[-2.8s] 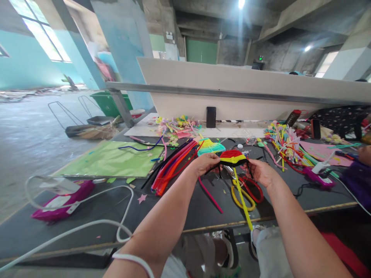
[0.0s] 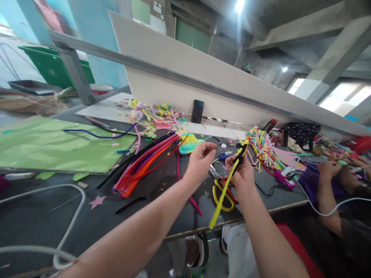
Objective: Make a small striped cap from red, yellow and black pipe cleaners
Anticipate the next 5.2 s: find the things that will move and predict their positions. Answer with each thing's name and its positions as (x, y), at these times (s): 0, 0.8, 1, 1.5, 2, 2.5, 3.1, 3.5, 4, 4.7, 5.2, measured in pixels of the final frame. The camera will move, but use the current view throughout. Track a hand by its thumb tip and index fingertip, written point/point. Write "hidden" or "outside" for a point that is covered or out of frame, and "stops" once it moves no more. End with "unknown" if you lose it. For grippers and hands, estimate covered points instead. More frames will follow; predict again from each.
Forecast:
red, yellow and black pipe cleaner cap: (241, 153) (219, 169) (211, 171) (216, 176) (219, 172) (223, 171) (223, 171) (221, 169) (216, 169) (219, 169) (221, 170)
left hand: (216, 152)/(218, 149) (217, 172)/(217, 168) (212, 175)/(210, 170) (220, 179)/(220, 172) (215, 177)/(217, 168) (219, 171)/(214, 168) (216, 171)/(217, 174) (219, 165)/(218, 162) (219, 175)/(217, 167) (218, 173)/(216, 166) (220, 176)/(219, 167)
right hand: (243, 152)/(242, 153) (217, 172)/(211, 175) (231, 166)/(224, 166) (216, 188)/(213, 182) (219, 180)/(216, 174) (219, 177)/(217, 174) (220, 176)/(218, 175) (222, 175)/(217, 171) (223, 172)/(221, 169) (228, 176)/(225, 177) (231, 178)/(228, 180)

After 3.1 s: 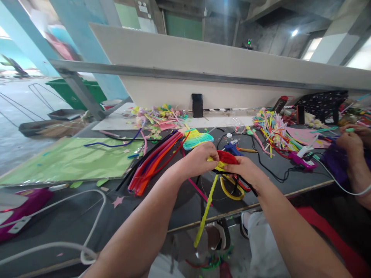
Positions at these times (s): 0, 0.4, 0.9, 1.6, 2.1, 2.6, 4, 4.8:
red, yellow and black pipe cleaner cap: (225, 161) (223, 160) (218, 160) (220, 159) (221, 161) (221, 158) (220, 157) (220, 154)
left hand: (217, 162)/(218, 165) (219, 156)/(219, 153) (220, 166)/(218, 158) (219, 164)/(217, 157) (221, 167)/(220, 158) (222, 163)/(219, 155) (222, 162)/(218, 153) (221, 158)/(219, 151)
right hand: (222, 167)/(221, 166) (224, 165)/(220, 162) (226, 162)/(222, 159) (230, 166)/(227, 167) (232, 168)/(229, 170) (232, 165)/(229, 166) (228, 164)/(226, 166) (227, 163)/(223, 161)

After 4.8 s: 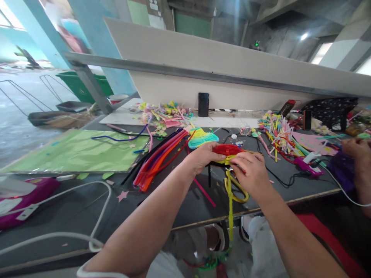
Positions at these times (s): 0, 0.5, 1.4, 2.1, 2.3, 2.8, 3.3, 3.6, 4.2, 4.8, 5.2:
red, yellow and black pipe cleaner cap: (227, 154) (227, 155) (236, 164) (231, 159) (230, 160) (231, 161) (231, 164) stops
left hand: (229, 159)/(226, 151) (229, 159)/(227, 151) (234, 167)/(231, 159) (233, 164)/(229, 157) (232, 165)/(228, 157) (235, 165)/(231, 159) (233, 173)/(231, 160) (234, 170)/(233, 160) (231, 171)/(232, 158) (234, 174)/(236, 154) (233, 173)/(237, 154)
right hand: (234, 164)/(230, 162) (238, 160)/(236, 161) (242, 177)/(239, 151) (239, 168)/(239, 167) (240, 165)/(239, 168) (238, 166)/(238, 168) (239, 167)/(239, 154) (238, 171)/(237, 157) (236, 167)/(237, 155) (236, 167)/(238, 155) (236, 174)/(236, 155)

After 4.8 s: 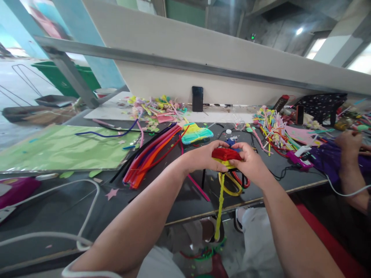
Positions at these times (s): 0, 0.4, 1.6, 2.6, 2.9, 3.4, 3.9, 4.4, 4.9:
red, yellow and black pipe cleaner cap: (226, 158) (227, 159) (224, 162) (225, 164) (226, 164) (225, 163) (227, 162) (226, 163) (225, 166)
left hand: (227, 168)/(229, 148) (226, 168)/(230, 149) (227, 163)/(233, 152) (225, 170)/(232, 151) (223, 171)/(230, 149) (222, 167)/(230, 148) (225, 170)/(230, 145) (226, 171)/(230, 146) (228, 173)/(224, 170)
right hand: (230, 161)/(232, 149) (229, 168)/(230, 150) (229, 170)/(228, 155) (228, 167)/(228, 154) (227, 168)/(228, 154) (226, 167)/(227, 153) (227, 166)/(229, 153) (228, 171)/(228, 156) (229, 174)/(230, 160)

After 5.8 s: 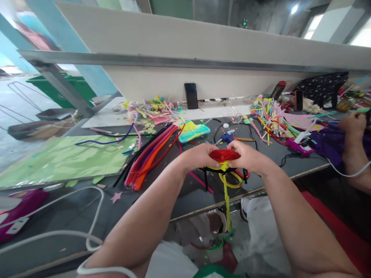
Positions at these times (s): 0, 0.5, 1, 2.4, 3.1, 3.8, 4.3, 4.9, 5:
left hand: (221, 168)/(223, 162) (223, 166)/(224, 160) (222, 167)/(224, 160) (222, 155)/(222, 159) (224, 163)/(225, 157) (221, 165)/(221, 162) (217, 160)/(219, 158) stops
right hand: (228, 166)/(228, 153) (227, 165)/(228, 152) (228, 164)/(230, 150) (226, 162)/(228, 150) (224, 163)/(226, 151) (223, 162)/(227, 150) (225, 159)/(225, 148) (222, 161)/(223, 149) (222, 161)/(223, 150)

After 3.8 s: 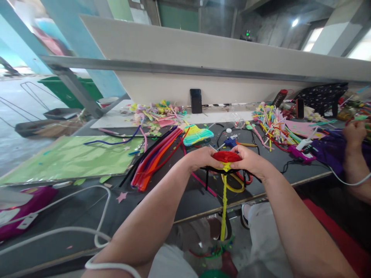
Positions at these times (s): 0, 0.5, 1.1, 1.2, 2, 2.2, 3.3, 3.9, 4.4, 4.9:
red, yellow and black pipe cleaner cap: (226, 161) (225, 160) (225, 161) (224, 161) (198, 136) (193, 133) (197, 134) (203, 138) stops
blue hot glue gun: (231, 142) (231, 142) (231, 142) (231, 142) (231, 142) (231, 142) (274, 120) (247, 136) (231, 146) (230, 145)
left hand: (226, 169)/(225, 166) (221, 164)/(223, 162) (223, 163)/(225, 163) (223, 163)/(225, 162) (195, 134)/(197, 136) (188, 132)/(191, 133) (193, 133)/(195, 134) (198, 134)/(202, 137) (200, 134)/(206, 138) (200, 134)/(206, 138)
right hand: (228, 166)/(231, 155) (229, 163)/(229, 153) (226, 165)/(227, 153) (226, 165)/(226, 154) (255, 143)/(253, 142) (241, 144)/(242, 143) (272, 132)/(262, 130) (249, 149)/(244, 143) (239, 158)/(236, 156) (238, 157)/(237, 154)

